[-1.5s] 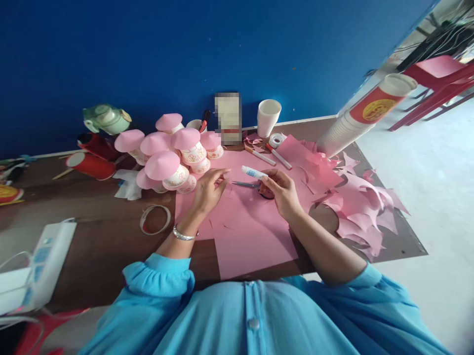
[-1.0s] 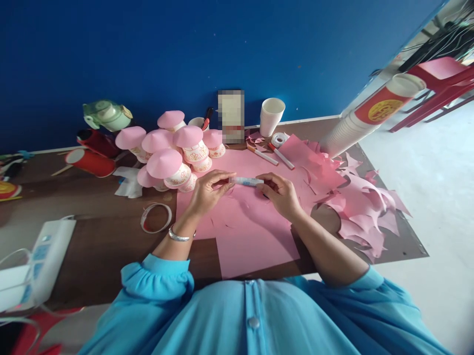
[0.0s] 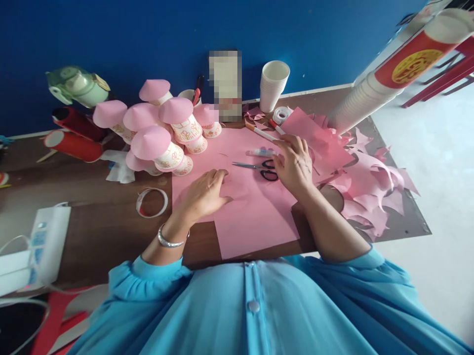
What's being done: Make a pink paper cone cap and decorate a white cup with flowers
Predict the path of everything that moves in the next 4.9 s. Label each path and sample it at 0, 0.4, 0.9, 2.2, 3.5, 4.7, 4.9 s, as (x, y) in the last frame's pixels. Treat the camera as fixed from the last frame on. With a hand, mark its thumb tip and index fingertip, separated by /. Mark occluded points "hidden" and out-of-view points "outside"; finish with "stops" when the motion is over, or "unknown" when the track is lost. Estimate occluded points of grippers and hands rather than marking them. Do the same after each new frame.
pink paper cone cap: (231, 185) (232, 185) (229, 188) (238, 185) (240, 185) (240, 188) (245, 179)
left hand: (228, 198)/(229, 177) (228, 200)/(228, 181) (230, 189)/(220, 181) (235, 178)/(229, 186) (241, 179)/(233, 187) (245, 178)/(237, 190) (238, 174)/(239, 178)
right hand: (277, 155)/(271, 143) (263, 163)/(255, 158) (252, 170)/(249, 166) (244, 180)/(254, 186) (247, 183)/(258, 187) (239, 190)/(250, 196) (252, 175)/(258, 182)

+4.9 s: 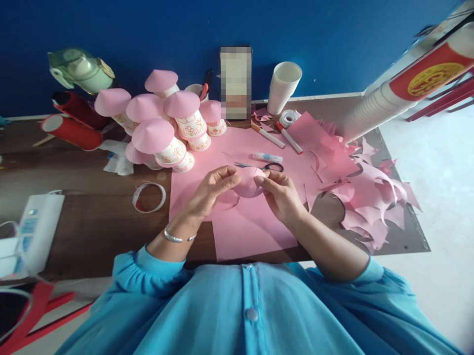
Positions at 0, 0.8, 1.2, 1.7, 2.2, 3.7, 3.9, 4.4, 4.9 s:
pink paper cone cap: (249, 181) (245, 181) (246, 179) (245, 184) (246, 186) (240, 181) (241, 181) (243, 184) (239, 182)
left hand: (241, 175)/(241, 179) (251, 191)/(247, 185) (249, 189)/(241, 171) (251, 192)/(245, 174) (250, 194)/(244, 176) (232, 172)/(229, 164) (233, 174)/(229, 165) (236, 177)/(233, 167) (230, 173)/(228, 165)
right hand: (255, 178)/(260, 185) (249, 184)/(254, 191) (251, 181)/(255, 188) (253, 179)/(255, 184) (259, 174)/(250, 182) (256, 178)/(255, 188) (252, 184)/(250, 188) (247, 190)/(246, 191) (249, 183)/(252, 189)

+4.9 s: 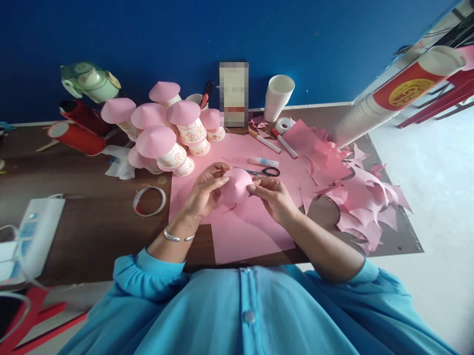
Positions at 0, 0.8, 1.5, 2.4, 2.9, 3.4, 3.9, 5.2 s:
left hand: (229, 177)/(227, 169) (237, 185)/(235, 176) (236, 183)/(233, 175) (233, 181)/(231, 173) (227, 176)/(224, 168) (226, 175)/(223, 168) (222, 173)/(220, 165) (232, 183)/(231, 174)
right hand: (247, 186)/(250, 193) (246, 187)/(249, 194) (245, 190)/(251, 192) (248, 183)/(254, 191) (255, 176)/(254, 173) (254, 177)/(252, 181) (252, 180)/(247, 175) (243, 195)/(248, 198)

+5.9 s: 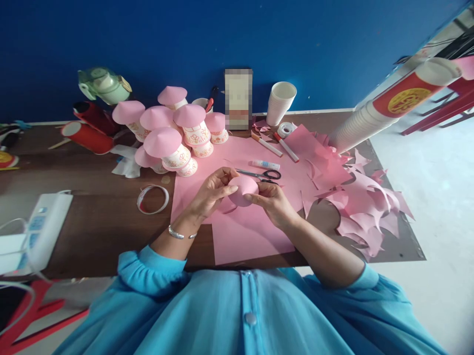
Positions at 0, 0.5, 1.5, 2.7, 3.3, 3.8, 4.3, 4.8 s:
left hand: (239, 186)/(237, 177) (238, 186)/(236, 176) (230, 180)/(226, 170) (231, 180)/(230, 173) (231, 180)/(230, 173) (233, 183)/(231, 175) (236, 186)/(234, 176) (233, 181)/(230, 173)
right hand: (244, 196)/(243, 193) (245, 194)/(243, 190) (257, 179)/(251, 184) (249, 185)/(252, 188) (251, 183)/(247, 186) (245, 194)/(242, 193) (244, 194)/(241, 189) (247, 190)/(247, 190)

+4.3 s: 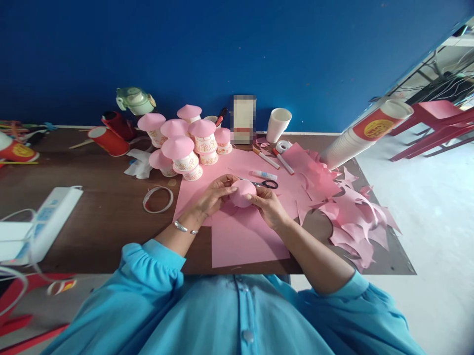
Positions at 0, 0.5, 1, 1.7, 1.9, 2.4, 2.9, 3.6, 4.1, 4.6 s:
pink paper cone cap: (242, 192) (242, 187) (239, 187) (241, 193) (241, 194) (241, 193) (242, 194) (208, 192) (185, 197) (179, 195)
left hand: (238, 188)/(236, 181) (235, 184)/(233, 178) (236, 182)/(233, 186) (239, 187)/(234, 192) (240, 189)/(233, 193) (239, 188)/(233, 191) (239, 190)/(233, 190) (206, 184)/(203, 179) (185, 189)/(180, 185) (168, 189)/(172, 185)
right hand: (245, 195)/(242, 193) (248, 192)/(248, 194) (247, 193)/(247, 194) (247, 193)/(250, 196) (247, 192)/(250, 196) (252, 188)/(253, 194) (251, 188)/(252, 195) (250, 187)/(250, 194) (242, 192)/(245, 200) (242, 196)/(241, 202)

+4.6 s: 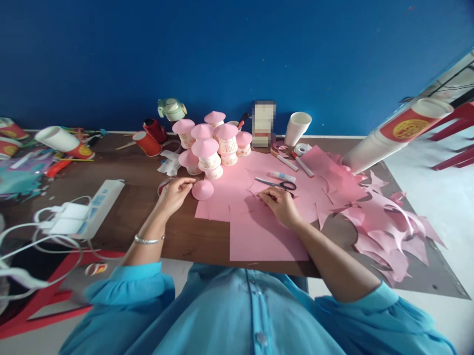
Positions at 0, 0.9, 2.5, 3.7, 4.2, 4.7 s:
left hand: (192, 185)/(195, 182) (253, 197)/(257, 180) (250, 194)/(254, 183) (267, 176)/(272, 167) unknown
right hand: (260, 193)/(259, 200) (281, 184)/(278, 176) (291, 182)/(284, 177) unknown

